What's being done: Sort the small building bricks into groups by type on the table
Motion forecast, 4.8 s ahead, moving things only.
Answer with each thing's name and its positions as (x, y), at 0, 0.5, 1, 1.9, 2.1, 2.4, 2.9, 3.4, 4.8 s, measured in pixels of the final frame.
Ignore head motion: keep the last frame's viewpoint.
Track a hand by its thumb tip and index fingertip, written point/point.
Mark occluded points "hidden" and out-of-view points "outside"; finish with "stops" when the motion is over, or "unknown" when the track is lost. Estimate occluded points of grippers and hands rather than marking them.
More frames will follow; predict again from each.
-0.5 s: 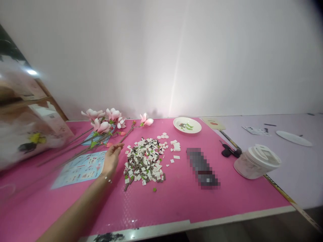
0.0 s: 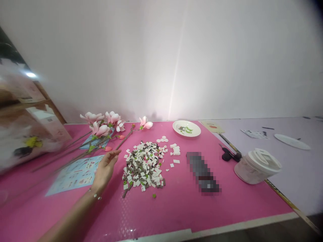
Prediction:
white rectangular flat brick: hidden hidden hidden hidden (145, 165) (132, 159) (126, 157) (125, 156) (136, 161)
left hand: (119, 156)/(120, 153) (139, 197)/(132, 169) (145, 169)/(141, 156) (141, 162)/(142, 161) (145, 165)/(149, 160) (132, 154)/(135, 155) (124, 156)/(126, 153) (123, 157)/(126, 154) (134, 161)/(134, 156)

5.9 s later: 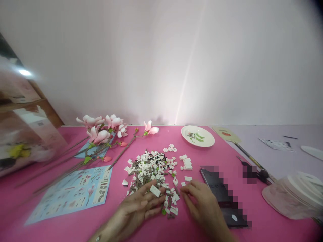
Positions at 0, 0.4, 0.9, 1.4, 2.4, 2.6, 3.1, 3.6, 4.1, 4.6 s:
white rectangular flat brick: (155, 191) (163, 194) (188, 160) hidden hidden hidden hidden hidden hidden hidden
left hand: (148, 202)/(158, 181) (149, 211)/(161, 186) (138, 186)/(145, 171) stops
right hand: (182, 190)/(178, 196) (171, 192)/(170, 191) (194, 160)/(190, 160) (183, 157)/(185, 152) (182, 157)/(183, 151) (183, 156)/(183, 151) (186, 158)/(190, 155) (187, 156)/(191, 151) (185, 160)/(188, 152) (191, 155)/(193, 149)

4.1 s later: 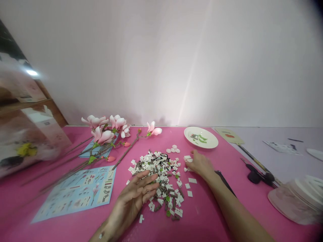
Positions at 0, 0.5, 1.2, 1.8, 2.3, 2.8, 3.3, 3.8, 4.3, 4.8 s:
right hand: (189, 161)/(192, 153) (195, 157)/(197, 151) (192, 161)/(196, 154) (196, 166)/(197, 155) (196, 171)/(197, 171) (197, 160)/(196, 165) (191, 163)/(196, 162) (192, 163)/(195, 159) (197, 160)/(198, 159) (192, 166)/(193, 164)

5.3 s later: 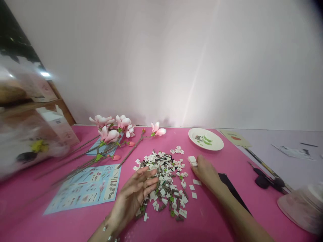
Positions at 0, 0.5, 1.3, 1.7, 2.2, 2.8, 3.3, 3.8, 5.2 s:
left hand: (143, 181)/(147, 168) (137, 173)/(139, 165) (150, 190)/(154, 179) (147, 186)/(151, 185) (145, 180)/(148, 183) (134, 173)/(136, 170) (138, 177)/(144, 173) (148, 177)/(150, 180) (143, 173)/(144, 180)
right hand: (194, 165)/(198, 165) (174, 169)/(169, 164) (170, 180)/(165, 182) (161, 178)/(159, 177) (179, 155)/(178, 156) (157, 174)/(152, 178) (160, 172)/(158, 177) (156, 177)/(155, 182) (167, 219)/(167, 228)

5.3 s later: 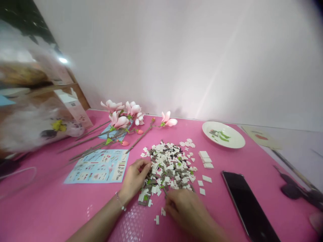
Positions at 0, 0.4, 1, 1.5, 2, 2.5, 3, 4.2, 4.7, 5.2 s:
small white round brick: hidden hidden hidden hidden hidden hidden (190, 184) (193, 160) (188, 144) (187, 145)
left hand: (151, 163)/(151, 169) (164, 193)/(167, 196) (160, 183)/(165, 186) (166, 198)/(169, 202) (164, 197)/(173, 192) (164, 191)/(167, 194) (158, 176)/(159, 179) (157, 175)/(158, 179) (151, 167)/(153, 170) (148, 161)/(149, 157)
right hand: (173, 203)/(172, 211) (196, 189)/(194, 195) (186, 201)/(182, 204) (186, 188)/(189, 192) (188, 187)/(184, 188) (174, 191)/(172, 188) (193, 179)/(188, 184) (195, 159)/(193, 160) (191, 149)/(189, 150) (189, 147)/(183, 148)

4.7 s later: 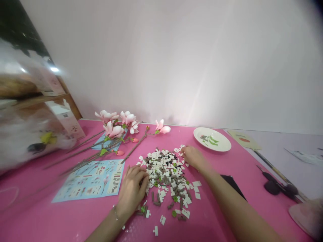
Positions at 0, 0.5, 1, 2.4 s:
left hand: (147, 176)/(150, 178) (144, 170)/(145, 166) (143, 169)/(146, 166) (150, 177)/(154, 173)
right hand: (184, 154)/(183, 155) (182, 153)/(177, 155) (150, 179)/(147, 176) (184, 171)/(182, 172)

